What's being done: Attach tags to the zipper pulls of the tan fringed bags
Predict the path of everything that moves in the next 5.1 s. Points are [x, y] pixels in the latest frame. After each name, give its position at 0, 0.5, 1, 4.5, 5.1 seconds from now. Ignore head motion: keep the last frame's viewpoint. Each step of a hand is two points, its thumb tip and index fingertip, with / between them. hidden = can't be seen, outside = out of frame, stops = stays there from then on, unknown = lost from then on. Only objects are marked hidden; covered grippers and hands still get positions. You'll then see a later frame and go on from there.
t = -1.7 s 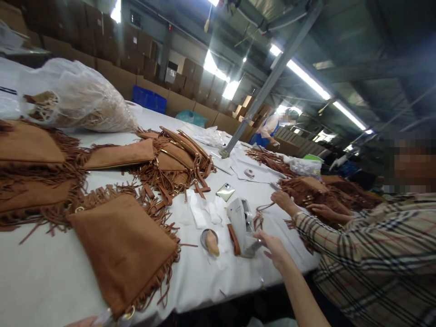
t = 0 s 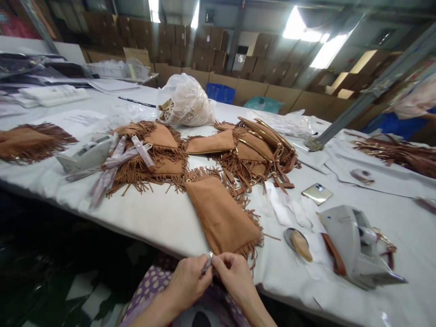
tan fringed bag: [222, 214] [221, 217] [221, 216] [156, 130] [156, 130]
tan fringed bag: [211, 143] [211, 143] [211, 143] [212, 149] [206, 202]
left hand: [210, 266]/[208, 274] [207, 265]/[209, 260] [212, 264]/[208, 271] [211, 155]/[212, 147] [200, 207]/[201, 204]
right hand: [214, 255]/[214, 271] [212, 255]/[216, 275] [212, 260]/[213, 270] [250, 234]/[273, 219] unknown

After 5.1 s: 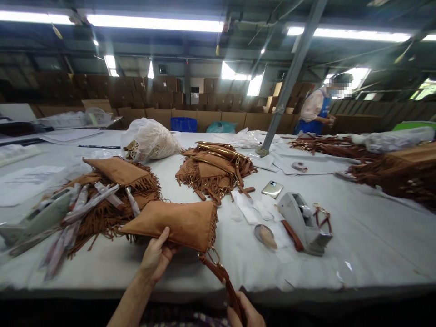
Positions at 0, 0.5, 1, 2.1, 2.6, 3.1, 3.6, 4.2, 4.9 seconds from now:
tan fringed bag: [176, 223] [173, 233] [173, 233] [172, 232] [169, 227] [169, 225] [173, 231] [172, 234] [171, 234]
translucent white sleeve: hidden hidden hidden [252, 210] [240, 198] [216, 236] [226, 265] [229, 260] [220, 255]
left hand: [171, 229]/[172, 226] [162, 240]/[163, 253] [257, 295]/[261, 300] [198, 230]/[200, 244] [201, 227]/[210, 239] [198, 225]/[203, 230] [208, 242]/[210, 250] [198, 235]/[201, 233] [219, 240]/[221, 251]

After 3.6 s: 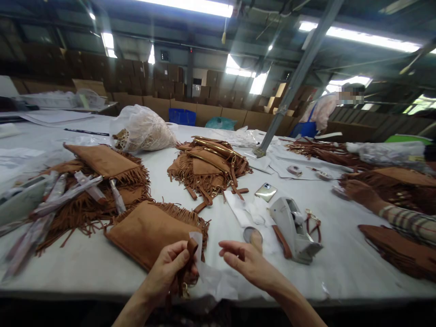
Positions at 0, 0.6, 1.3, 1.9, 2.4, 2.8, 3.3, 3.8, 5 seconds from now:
translucent white sleeve: [210, 276] [214, 268] [204, 264] [231, 241] [232, 234] [230, 234] [228, 233] [233, 225] [236, 265]
left hand: [192, 249]/[194, 257] [183, 240]/[187, 236] [205, 248]/[206, 259] [201, 261]/[202, 274] [205, 267]/[211, 270] [197, 256]/[200, 267] [200, 262]/[203, 270] [201, 261]/[205, 271] [188, 280]/[193, 269]
right hand: [226, 254]/[219, 248] [217, 265]/[222, 277] [202, 276]/[199, 286] [220, 244]/[218, 247] [220, 244]/[217, 245] [215, 246]/[215, 249] [214, 245]/[213, 250] [212, 247]/[208, 246] [203, 268]/[203, 259]

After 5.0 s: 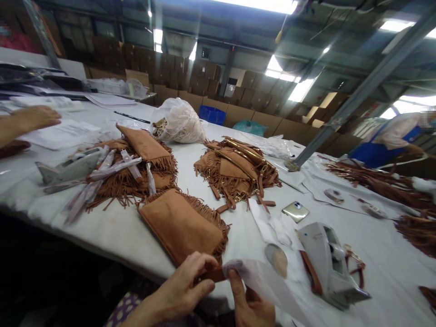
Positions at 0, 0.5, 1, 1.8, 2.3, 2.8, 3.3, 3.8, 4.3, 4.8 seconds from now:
translucent white sleeve: [267, 285] [201, 315] outside [178, 305] [180, 301] [179, 301] [178, 297] [179, 301] [178, 304] [183, 294]
left hand: [213, 281]/[218, 272] [178, 257]/[180, 277] [154, 324]/outside [182, 298]/outside [183, 287]/[183, 308] [185, 279]/[185, 298] [177, 298]/[175, 326] [177, 298]/outside [182, 294]/[183, 316] [178, 319]/[193, 310]
right hand: [230, 276]/[228, 266] [205, 302]/[197, 288] [196, 300]/[188, 307] [190, 284]/[186, 296] [193, 277]/[193, 294] [190, 282]/[183, 307] [188, 278]/[182, 298] [192, 269]/[184, 299] [180, 289]/[178, 309] [186, 281]/[182, 298]

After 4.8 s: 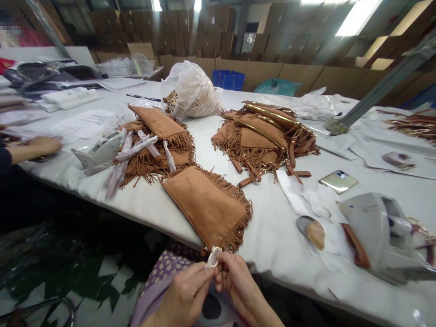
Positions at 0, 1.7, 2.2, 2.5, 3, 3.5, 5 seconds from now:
piece of clear tape: hidden hidden outside outside [236, 273] [211, 265] hidden
right hand: [215, 249]/[212, 263] outside/[430, 270] outside outside [239, 282]/[238, 292] [211, 261]/[214, 277] [218, 264]/[222, 249]

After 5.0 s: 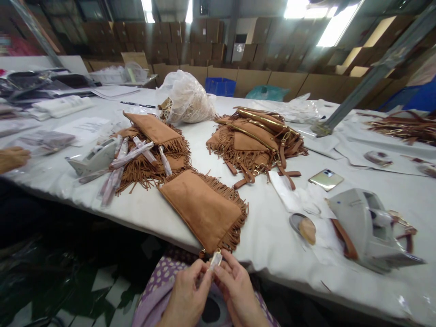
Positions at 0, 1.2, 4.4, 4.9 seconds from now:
translucent white sleeve: [215, 263] [222, 295] hidden hidden
translucent white sleeve: hidden hidden [292, 205] [284, 202]
left hand: [213, 266]/[214, 278] [220, 255]/[225, 260] unknown
right hand: [215, 263]/[219, 249] [225, 243]/[230, 245] [291, 203]/[297, 205] [284, 192]/[284, 195]

